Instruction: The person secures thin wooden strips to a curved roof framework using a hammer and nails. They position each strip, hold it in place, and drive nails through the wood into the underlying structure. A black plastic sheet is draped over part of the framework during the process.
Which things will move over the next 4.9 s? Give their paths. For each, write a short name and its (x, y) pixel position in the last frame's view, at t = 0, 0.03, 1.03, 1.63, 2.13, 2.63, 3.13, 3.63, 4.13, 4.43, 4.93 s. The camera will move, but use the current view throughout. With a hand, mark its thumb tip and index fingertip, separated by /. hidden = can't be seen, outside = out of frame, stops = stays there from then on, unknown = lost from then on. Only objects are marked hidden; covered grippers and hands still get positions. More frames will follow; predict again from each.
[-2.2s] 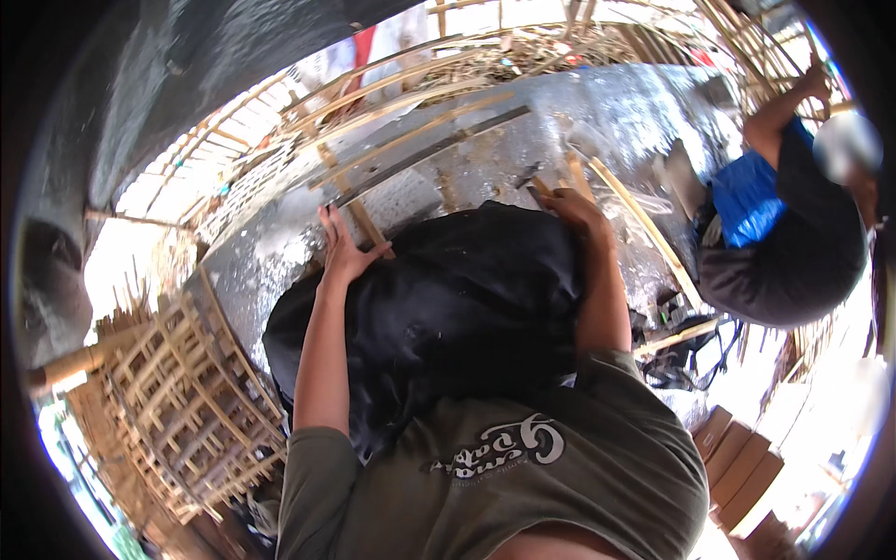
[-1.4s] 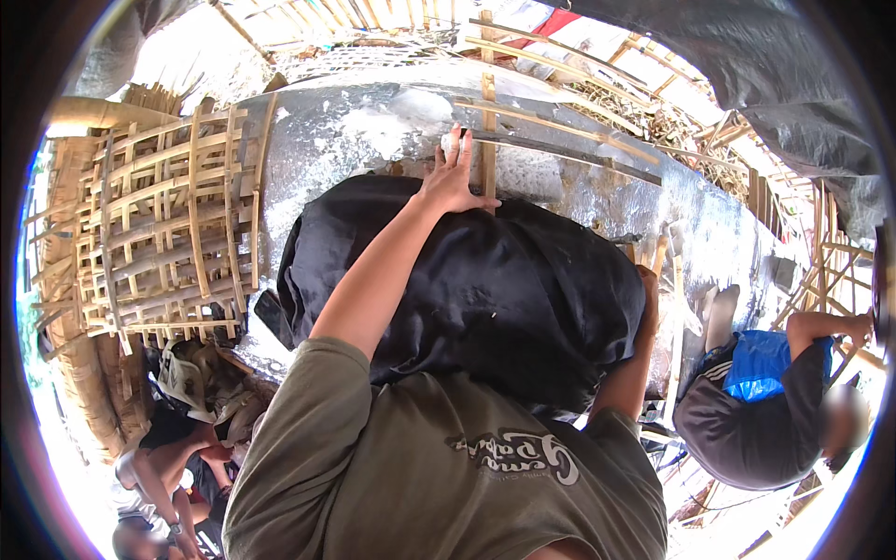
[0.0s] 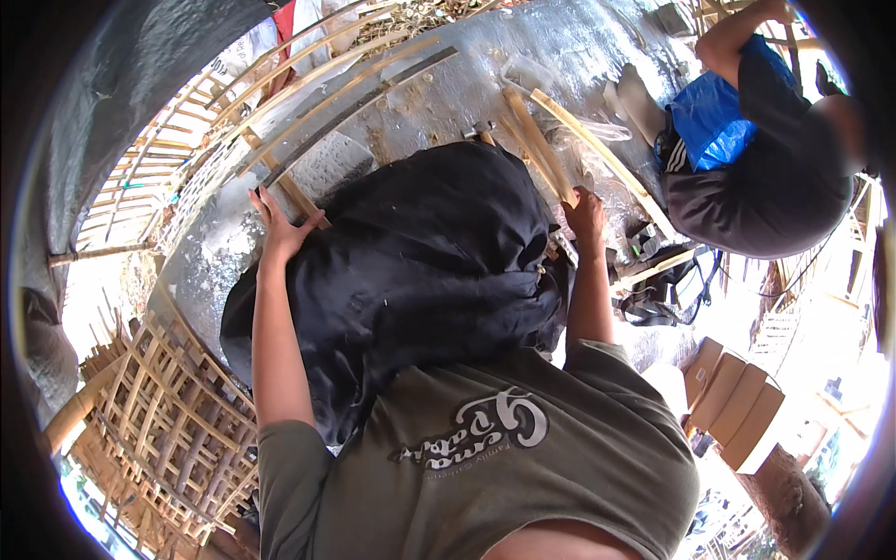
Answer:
pale bamboo strip: (608, 158) (608, 158) (608, 158) (614, 136) (613, 93) (579, 110) (564, 110) (597, 99) (609, 146) (577, 152) (577, 152)
pale bamboo strip: (543, 148) (543, 148) (543, 148) (543, 148) (543, 148) (543, 148) (543, 148) (543, 148) (543, 148) (543, 148) (565, 137)
right hand: (564, 197)/(573, 188) (563, 196)/(574, 187) (575, 178)/(588, 156) (599, 118)/(602, 113) (605, 76)/(599, 73) (584, 41)/(569, 34) (567, 41)/(558, 37) (594, 76)/(596, 72) (605, 132)/(606, 125) (562, 163)/(577, 143) (568, 154)/(579, 141)

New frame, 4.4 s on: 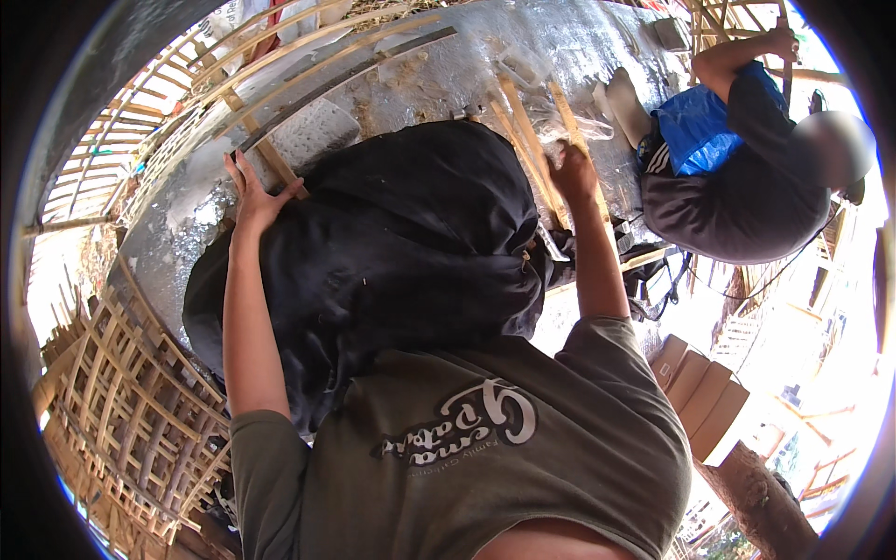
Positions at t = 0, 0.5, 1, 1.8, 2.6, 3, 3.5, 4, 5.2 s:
pale bamboo strip: (535, 144) (565, 130) (620, 112) (391, 95) (372, 109) (379, 108) (391, 51) (444, 16) (439, 16)
right hand: (545, 158)/(561, 140) (553, 150)/(565, 139) (612, 88)/(617, 81) (427, 91)/(410, 82) (415, 96)/(362, 103) (417, 96)/(367, 102) (404, 54)/(381, 43) outside (423, 1)/(434, 2)

